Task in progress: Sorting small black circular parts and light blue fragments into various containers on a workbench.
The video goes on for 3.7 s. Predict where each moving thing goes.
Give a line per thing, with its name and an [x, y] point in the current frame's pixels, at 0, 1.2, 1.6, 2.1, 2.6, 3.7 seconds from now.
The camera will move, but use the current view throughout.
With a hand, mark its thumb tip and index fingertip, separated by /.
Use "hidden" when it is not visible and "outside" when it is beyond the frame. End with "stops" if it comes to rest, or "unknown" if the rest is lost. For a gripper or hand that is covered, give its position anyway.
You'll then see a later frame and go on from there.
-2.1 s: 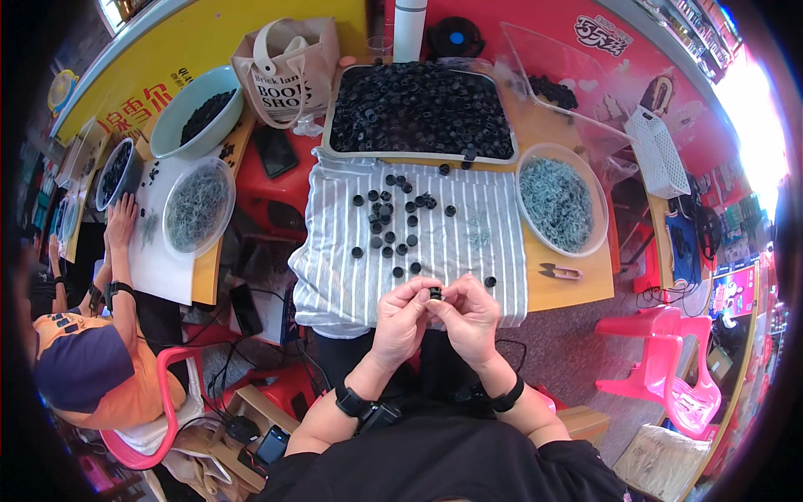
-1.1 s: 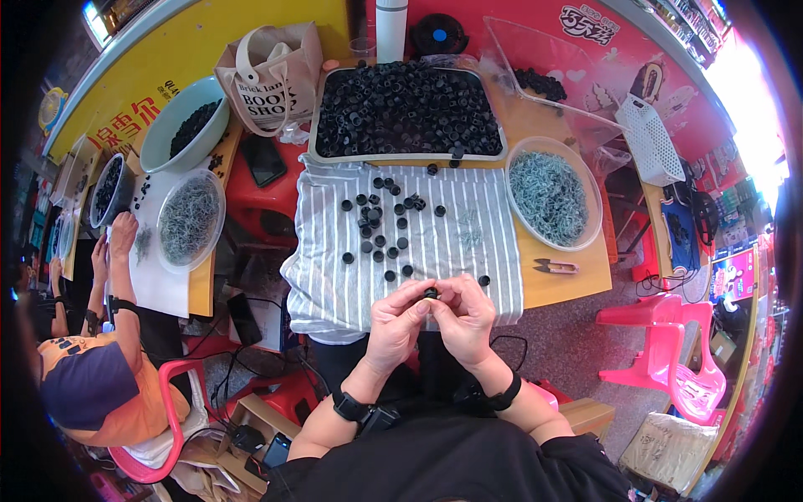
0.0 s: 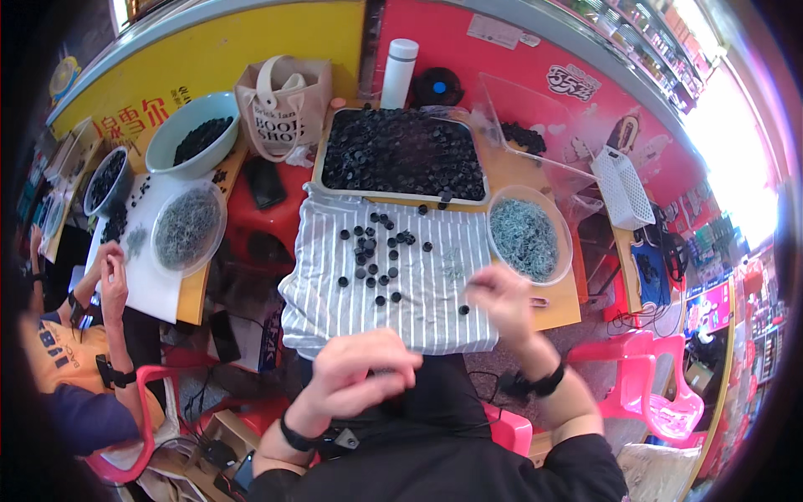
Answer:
black round plastic cap: hidden [416, 289] [428, 316] [419, 324] stops
left hand: [397, 377]/[408, 365] [396, 326]/[402, 317] [416, 315]/[423, 303] [410, 328]/[413, 315] stops
right hand: [468, 289]/[475, 280] [416, 292]/[419, 277] [429, 321]/[431, 310] [433, 265]/[429, 256] [418, 227]/[420, 223] [442, 264]/[444, 264]

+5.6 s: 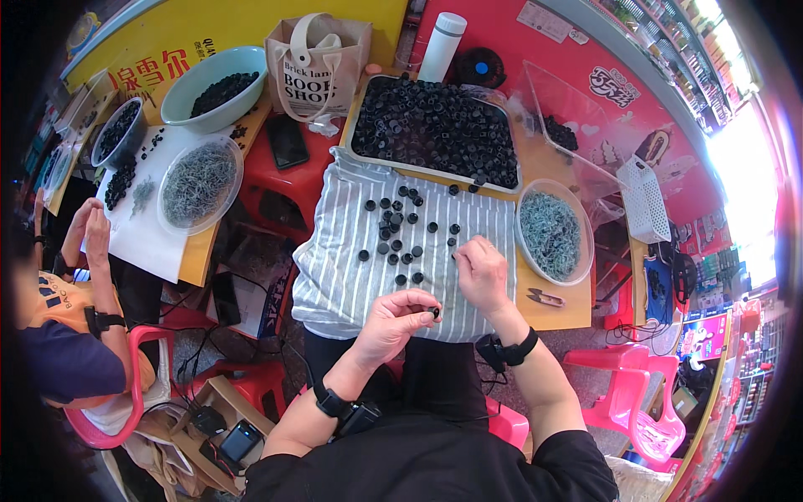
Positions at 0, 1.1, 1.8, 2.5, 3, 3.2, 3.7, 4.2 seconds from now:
small black round insert: [454, 256] hidden [438, 308] hidden hidden hidden hidden hidden
left hand: [428, 317]/[434, 304] [416, 305]/[422, 290] [413, 303]/[422, 292] [414, 304]/[422, 292] [412, 300]/[420, 295] [412, 299]/[420, 297] [413, 304]/[424, 299] [416, 307]/[427, 296]
right hand: [460, 254]/[463, 255] [452, 302]/[453, 297] [439, 316]/[448, 310] [434, 317]/[438, 309] [429, 320]/[436, 313] [428, 321]/[434, 315] [426, 321]/[429, 315] [425, 312]/[437, 304]

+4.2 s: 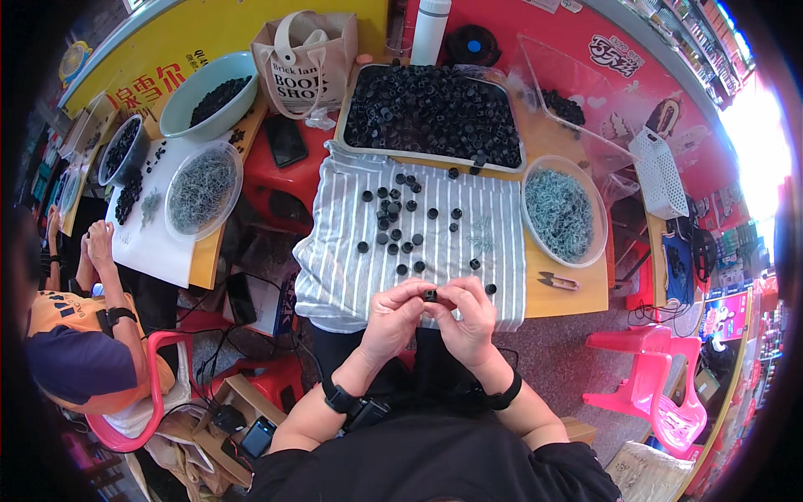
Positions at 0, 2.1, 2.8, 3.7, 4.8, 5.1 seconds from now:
black round plastic cap: [433, 213] [433, 213] [435, 297] stops
left hand: [419, 297]/[431, 284] [439, 301]/[448, 291] [424, 294]/[430, 280] [426, 297]/[434, 286] unknown
right hand: [429, 302]/[440, 293] [480, 209]/[477, 193] [440, 301]/[434, 285] [475, 209]/[474, 205] [465, 221]/[465, 220] [464, 229]/[463, 227]

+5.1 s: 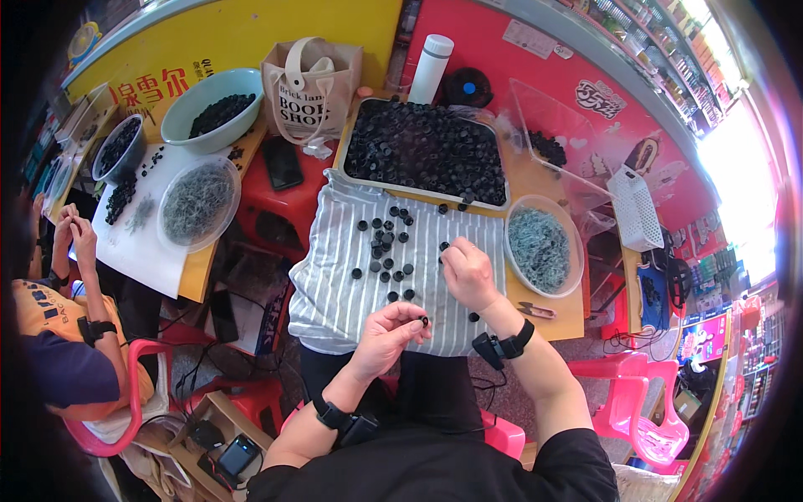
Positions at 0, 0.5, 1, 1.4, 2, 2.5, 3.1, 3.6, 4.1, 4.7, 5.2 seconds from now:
small black round insert: [440, 260] [443, 285] [445, 312] hidden hidden hidden hidden hidden hidden hidden hidden
right hand: [449, 261]/[448, 259] [440, 264]/[438, 259] [446, 319]/[449, 310] [448, 320]/[447, 312] [428, 328]/[430, 322] [423, 330]/[428, 323] [422, 330]/[427, 324] [419, 330]/[426, 324] [423, 330]/[428, 324] [418, 332]/[421, 326] [416, 333]/[420, 327]

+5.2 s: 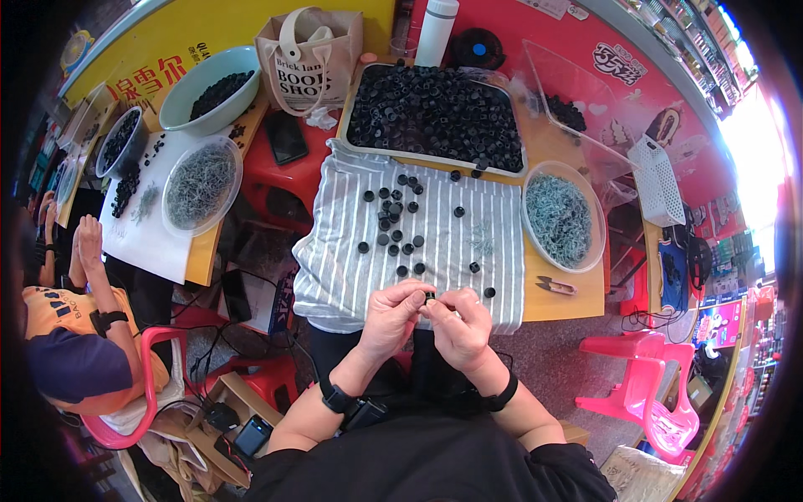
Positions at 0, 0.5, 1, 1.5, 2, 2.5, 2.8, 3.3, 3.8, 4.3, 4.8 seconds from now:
black round plastic cap: [429, 296] [429, 294] [429, 294] [429, 293] [448, 292] [591, 135] hidden hidden hidden hidden hidden
black round plastic cap: hidden hidden hidden hidden hidden hidden hidden [427, 221] [431, 299] [434, 302] [439, 304]
left hand: [419, 295]/[430, 288] [424, 301]/[435, 288] [428, 305]/[436, 288] [427, 301]/[434, 283] [430, 309]/[439, 284] [429, 304]/[440, 287] [440, 306]/[451, 289] [435, 299]/[447, 286] [423, 298]/[432, 284] [427, 305]/[433, 294] [435, 309]/[441, 299]
right hand: [427, 310]/[431, 304] [425, 302]/[441, 292] [431, 299]/[441, 295] [435, 297]/[437, 282] [444, 297]/[451, 288] [588, 157]/[588, 142] [488, 207]/[483, 194] [430, 230]/[423, 221] [455, 299]/[457, 289] [493, 269]/[494, 268] [430, 218]/[408, 198]

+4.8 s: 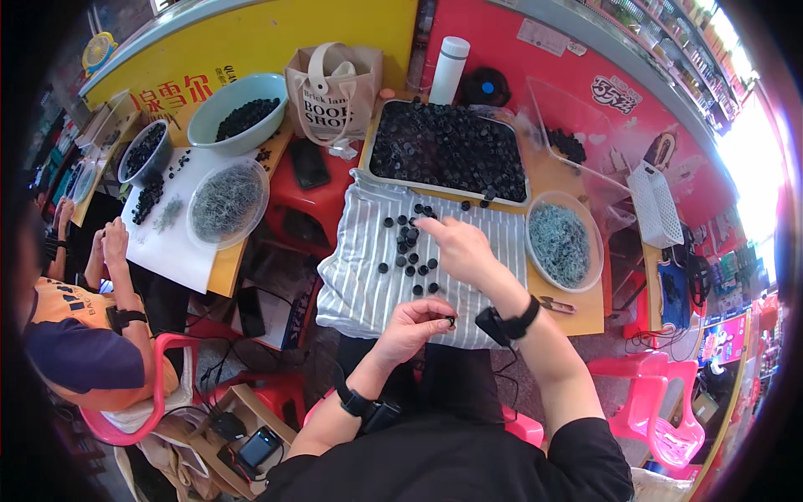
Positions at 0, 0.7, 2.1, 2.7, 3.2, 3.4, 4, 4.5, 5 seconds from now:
handful of black round parts: hidden hidden hidden hidden hidden hidden [445, 183] [445, 175] [447, 207]
right hand: [443, 243]/[424, 225] [478, 257]/[473, 254] [474, 272]/[467, 268] [504, 265]/[504, 259] [421, 198]/[425, 174] [427, 198]/[440, 177] [427, 198]/[440, 181] [429, 189]/[441, 184] [435, 220]/[439, 209]

